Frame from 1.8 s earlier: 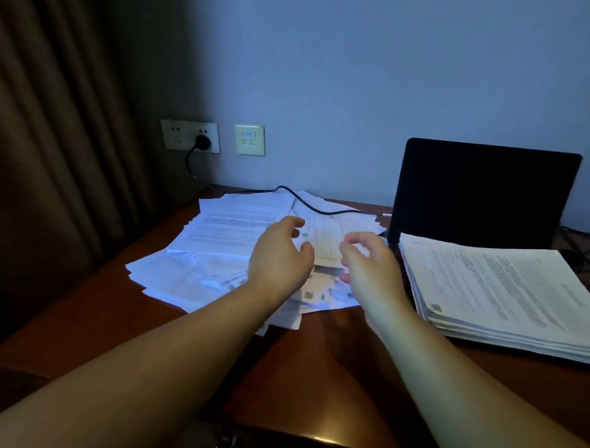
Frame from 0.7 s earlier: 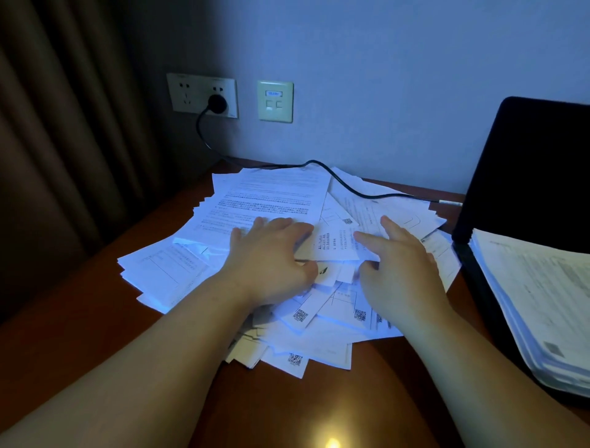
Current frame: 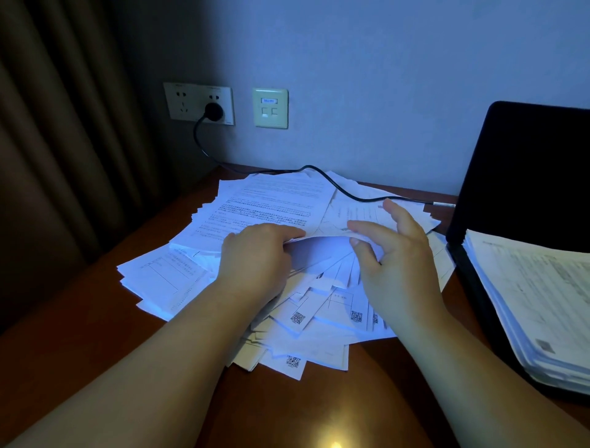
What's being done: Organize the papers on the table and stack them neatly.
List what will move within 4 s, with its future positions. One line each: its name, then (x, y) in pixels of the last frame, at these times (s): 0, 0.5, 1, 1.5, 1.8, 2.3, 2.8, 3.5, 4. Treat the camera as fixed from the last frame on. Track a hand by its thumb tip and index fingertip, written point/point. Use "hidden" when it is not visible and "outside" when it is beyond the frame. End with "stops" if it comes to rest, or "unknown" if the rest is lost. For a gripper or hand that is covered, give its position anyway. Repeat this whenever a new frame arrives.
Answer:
bunch of papers with dense text: (290, 212) (306, 217) (280, 256) (265, 271) (292, 297) (340, 303) (356, 275) (323, 263) (299, 246)
left hand: (276, 244)/(304, 228) (256, 257)/(294, 233) (210, 285)/(262, 274) (228, 362)/(279, 302) (319, 367)/(345, 303) (342, 397)/(372, 374) (250, 305)/(204, 241) (248, 269)/(245, 233) (213, 254)/(230, 242)
right hand: (357, 238)/(348, 222) (361, 262)/(430, 177) (353, 318)/(325, 266) (391, 305)/(426, 257) (318, 417)/(315, 328) (393, 376)/(379, 321) (419, 354)/(430, 297) (470, 278)/(455, 245) (466, 269)/(453, 242)

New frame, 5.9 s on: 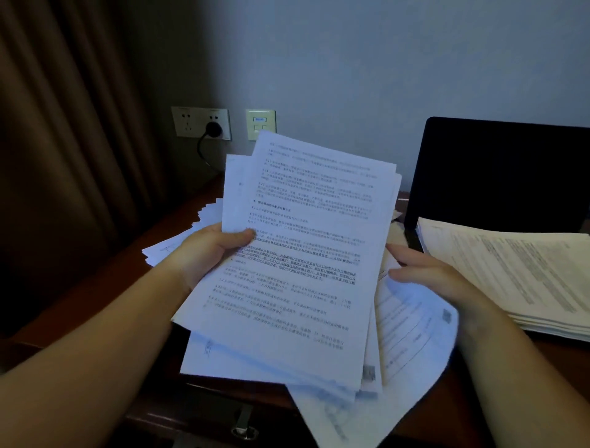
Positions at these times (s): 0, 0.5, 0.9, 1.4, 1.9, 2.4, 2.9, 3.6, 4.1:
bunch of papers with dense text: (304, 268) (326, 259) (341, 272) (354, 273) (359, 271) (351, 268) (366, 215) (382, 206) (515, 216)
left hand: (253, 237)/(256, 223) (268, 237)/(271, 226) (279, 253)/(279, 237) (256, 235)/(276, 237) (250, 235)/(272, 235) (287, 238)/(270, 204) (298, 229)/(273, 194) (302, 254)/(303, 248) (422, 239)/(421, 227)
right hand: (382, 269)/(370, 243) (394, 272)/(378, 230) (377, 260)/(373, 240) (396, 260)/(383, 244) (395, 254)/(386, 232) (390, 256)/(380, 233) (407, 259)/(407, 227) (421, 259)/(399, 269) (523, 266)/(512, 273)

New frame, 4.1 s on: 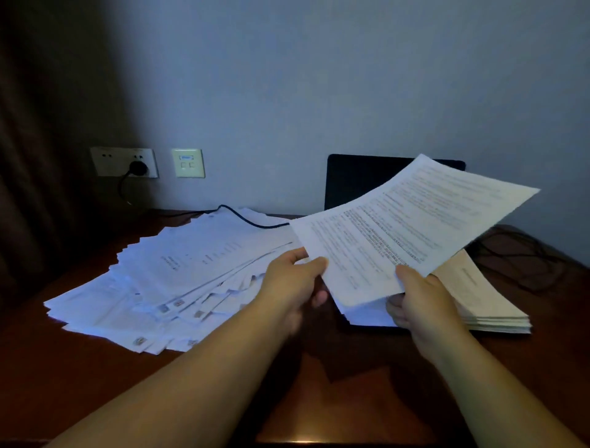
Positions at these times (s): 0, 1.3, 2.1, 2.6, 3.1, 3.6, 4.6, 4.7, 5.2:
bunch of papers with dense text: (406, 231) (418, 278) (412, 279) stops
bunch of papers with contents page: (203, 251) (203, 251) (203, 251) (203, 251) (203, 251) (207, 252) (205, 239) (208, 237) (207, 248)
left hand: (320, 259)/(320, 248) (331, 266)/(332, 274) (182, 285)/(186, 239) (168, 285)/(182, 256) (170, 276)/(182, 258) (134, 252)/(120, 238) (150, 228)/(187, 233) (170, 238)/(195, 239) (163, 253)/(175, 249)
right hand: (397, 273)/(388, 280) (363, 285)/(365, 301) (238, 273)/(233, 217) (207, 297)/(198, 273) (201, 288)/(194, 288) (210, 274)/(210, 279) (186, 285)/(199, 273) (209, 268)/(213, 267) (173, 306)/(192, 276)

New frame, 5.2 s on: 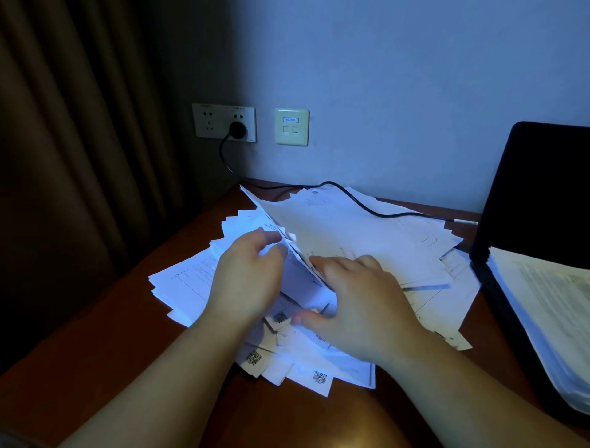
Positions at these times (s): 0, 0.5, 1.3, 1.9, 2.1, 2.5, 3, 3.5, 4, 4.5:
bunch of papers with contents page: (332, 242) (329, 243) (317, 235) (341, 258) (330, 278) (333, 287) (352, 275) (377, 280) (393, 307) (406, 327)
left hand: (283, 244)/(290, 237) (267, 256)/(288, 247) (299, 279)/(316, 267) (287, 266)/(309, 236) (275, 256)/(281, 235) (274, 255)/(279, 239) (278, 236)/(282, 218) (313, 278)/(307, 243) (294, 297)/(308, 254) (300, 294)/(288, 252)
right hand: (292, 318)/(309, 276) (302, 302)/(308, 285) (331, 270)/(340, 280) (326, 269)/(306, 240) (372, 260)/(355, 228) (407, 260)/(433, 212) (431, 246)/(426, 238) (457, 254)/(470, 223) (495, 293)/(489, 259) (497, 311)/(493, 282)

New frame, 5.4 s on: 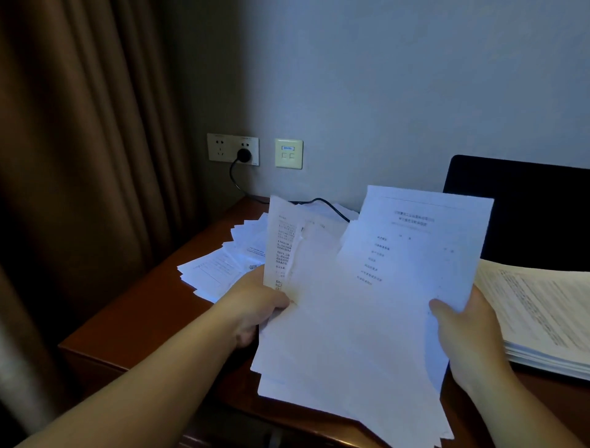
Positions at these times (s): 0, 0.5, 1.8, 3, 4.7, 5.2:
bunch of papers with contents page: (369, 314) (361, 290) (367, 303) (369, 305) hidden (394, 272)
left hand: (286, 308)/(299, 281) (291, 291)/(290, 268) (268, 273)/(273, 260) (271, 289)/(277, 271) unknown
right hand: (432, 299)/(438, 274) (420, 299)/(420, 277) (421, 303)/(425, 285) (429, 303)/(437, 290) unknown

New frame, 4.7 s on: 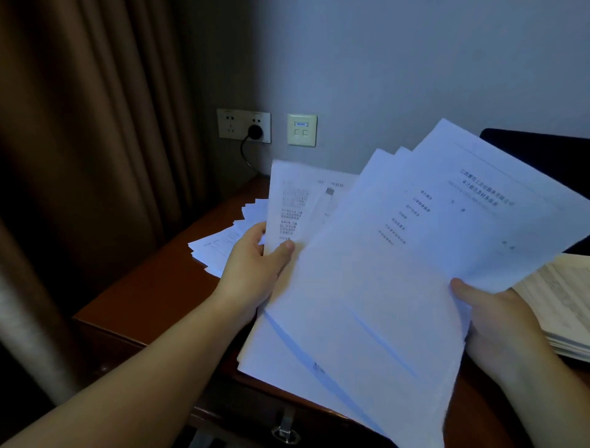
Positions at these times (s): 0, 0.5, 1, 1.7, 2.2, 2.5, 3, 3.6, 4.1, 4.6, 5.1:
bunch of papers with contents page: hidden (416, 253) (403, 264) (404, 284) (401, 290) (404, 294) (402, 305) (403, 289) (403, 293) (393, 315) (389, 305)

